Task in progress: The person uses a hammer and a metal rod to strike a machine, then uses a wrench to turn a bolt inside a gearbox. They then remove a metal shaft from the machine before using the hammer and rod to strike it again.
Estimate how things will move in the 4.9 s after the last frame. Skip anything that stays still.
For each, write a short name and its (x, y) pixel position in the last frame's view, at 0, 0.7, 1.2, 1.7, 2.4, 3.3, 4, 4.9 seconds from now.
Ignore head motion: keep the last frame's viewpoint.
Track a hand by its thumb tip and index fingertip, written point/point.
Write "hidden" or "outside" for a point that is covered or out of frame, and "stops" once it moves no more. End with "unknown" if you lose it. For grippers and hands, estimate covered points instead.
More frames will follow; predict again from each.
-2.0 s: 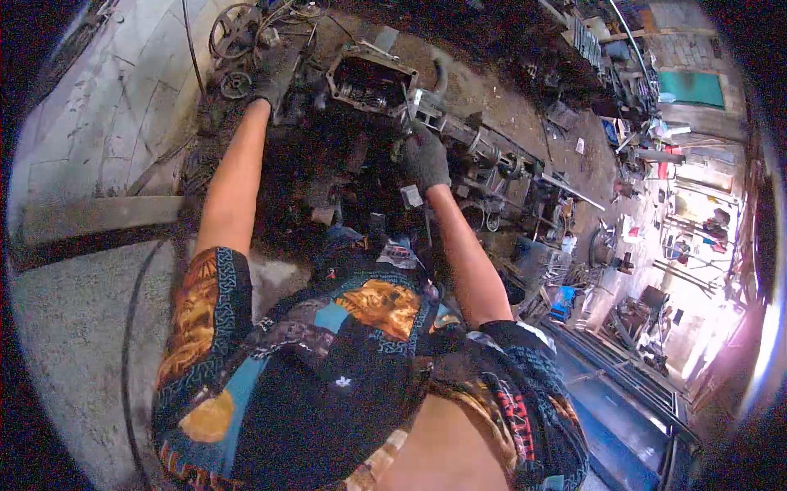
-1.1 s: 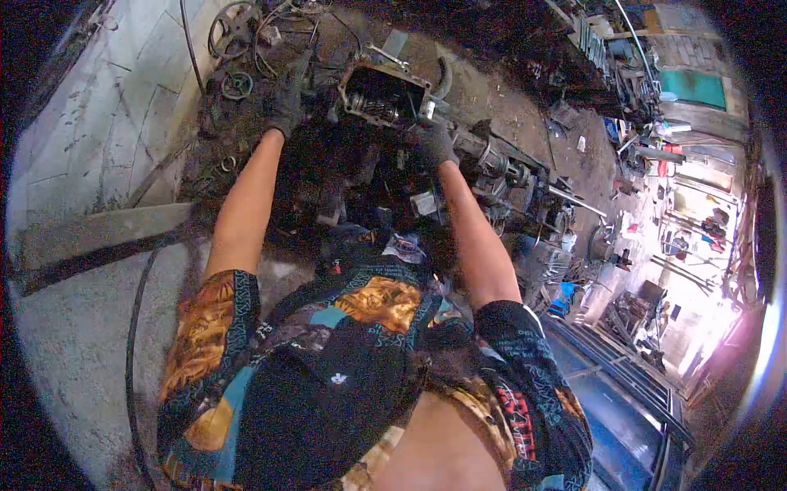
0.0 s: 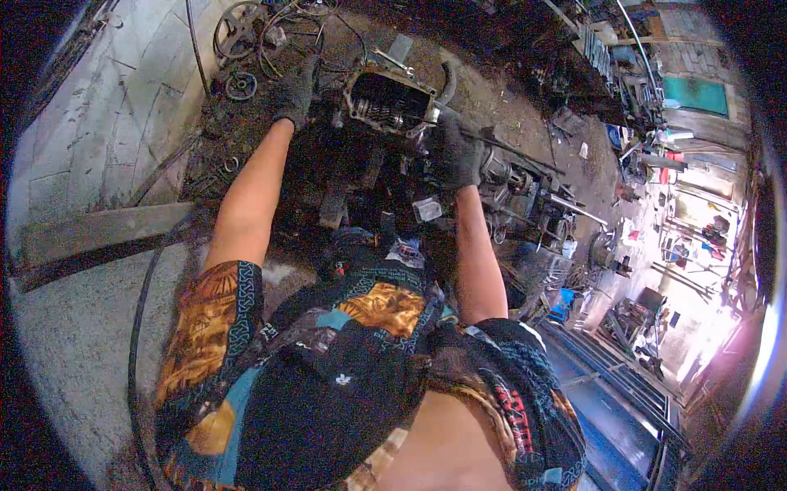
thin dark metal rod: (492, 142) (470, 137) (470, 140) (449, 137) (461, 108) (455, 89) (491, 126) (518, 151)
hammer: (316, 55) (314, 53) (314, 53) (312, 54) (312, 58) (311, 58) (309, 61) (276, 122)
left hand: (310, 67)/(310, 60) (310, 71)/(309, 56) (313, 68)/(314, 55) (316, 69)/(317, 58) (313, 68)/(312, 57) (313, 71)/(311, 58) (310, 77)/(308, 62) (284, 140)/(277, 134)
right hand: (451, 114)/(440, 124) (392, 132)/(399, 127) (416, 123)/(419, 125) (386, 140)/(391, 134) (414, 106)/(421, 113) (421, 84)/(429, 64) (449, 126)/(451, 112) (491, 168)/(494, 169)

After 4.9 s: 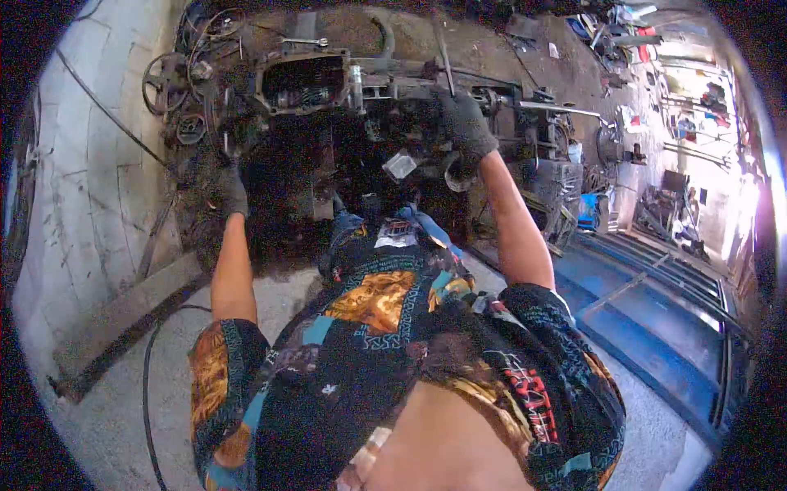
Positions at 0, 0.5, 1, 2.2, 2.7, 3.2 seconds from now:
thin dark metal rod: (448, 71) (532, 183) (541, 156) (538, 158) hidden hidden
hammer: (226, 150) (237, 166) (319, 188) (292, 190) stops
long shiny steel shaft: (559, 108) (559, 108) (559, 108) (529, 99) stops
green-handled lever: hidden hidden hidden (386, 195) (413, 182) (450, 181)
left hand: (234, 165)/(228, 162) (278, 158)/(256, 153) (390, 192)/(381, 179) (352, 203)/(366, 180) (402, 189)/(389, 180) (441, 101)/(428, 88)
right hand: (429, 101)/(436, 101) (524, 205)/(523, 202) (525, 154)/(526, 151) (538, 98)/(537, 92) (575, 103)/(580, 99) (530, 100)/(525, 96)

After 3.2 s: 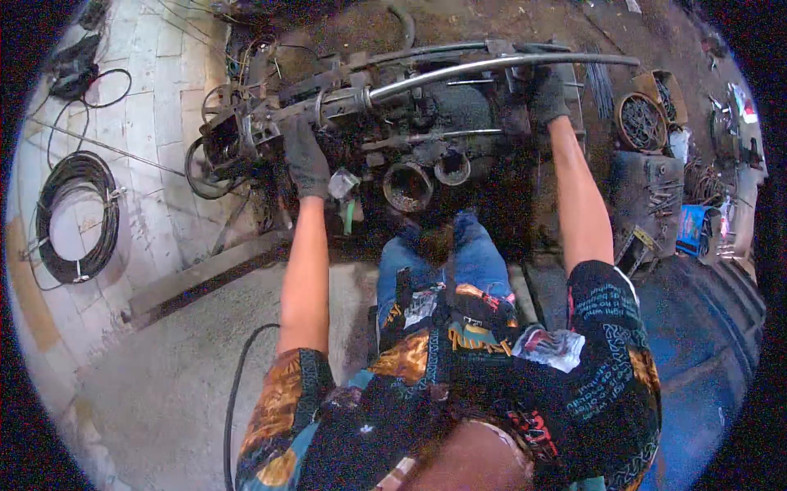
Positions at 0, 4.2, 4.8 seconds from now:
long shiny steel shaft: (504, 61) (504, 61) (480, 68)
left hand: (315, 128)/(301, 117) (325, 109)/(324, 90) (326, 167)/(317, 153)
right hand: (520, 65)/(519, 61) (486, 75)/(491, 71) (472, 52)/(480, 51)

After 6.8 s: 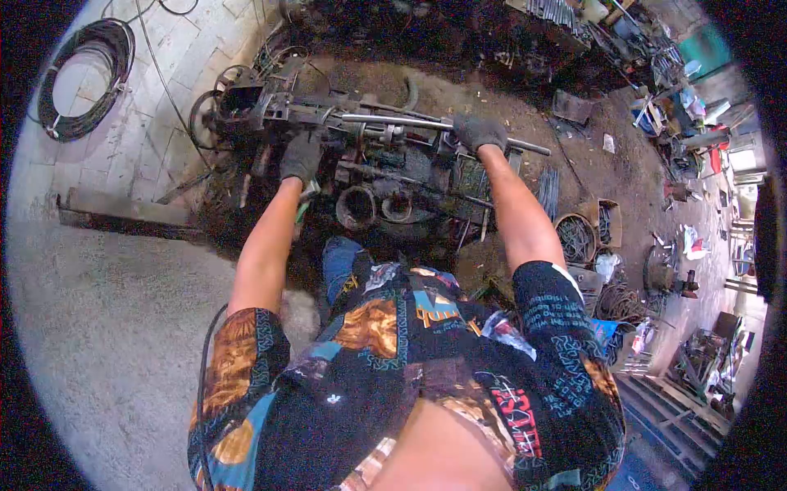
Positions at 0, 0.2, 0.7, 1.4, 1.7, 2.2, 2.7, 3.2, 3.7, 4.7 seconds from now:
left hand: (318, 146)/(314, 137) (306, 195)/(302, 196) (296, 218)/(295, 218) (297, 220)/(296, 222) (299, 221)/(297, 226) (301, 220)/(297, 220) stops
right hand: (453, 119)/(460, 124) (453, 118)/(461, 123) (446, 121)/(457, 126) (450, 120)/(460, 128) (444, 129)/(458, 133) (445, 127)/(459, 129) (443, 124)/(456, 119) stops

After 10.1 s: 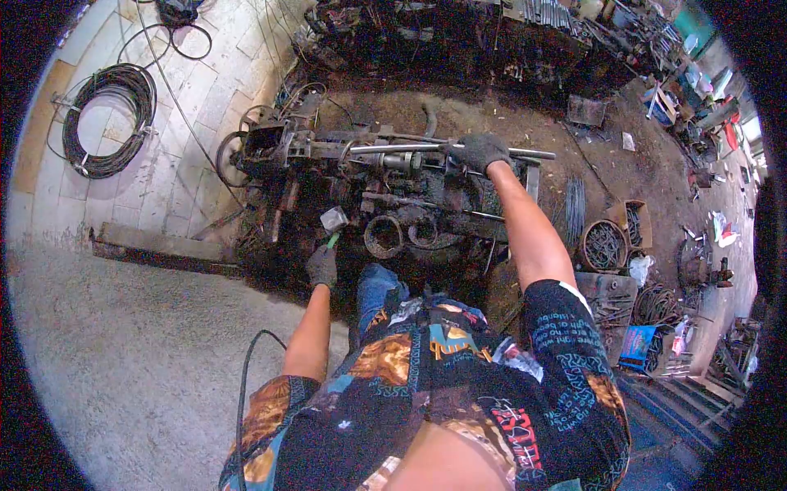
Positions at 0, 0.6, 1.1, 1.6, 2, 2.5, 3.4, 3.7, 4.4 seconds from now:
right hand: (451, 148)/(465, 148) (441, 130)/(457, 134) (455, 144)/(460, 140) (456, 148)/(461, 146) (451, 139)/(457, 137) (453, 142)/(459, 141) (449, 139)/(455, 137) (452, 148)/(457, 145) (450, 139)/(461, 143)

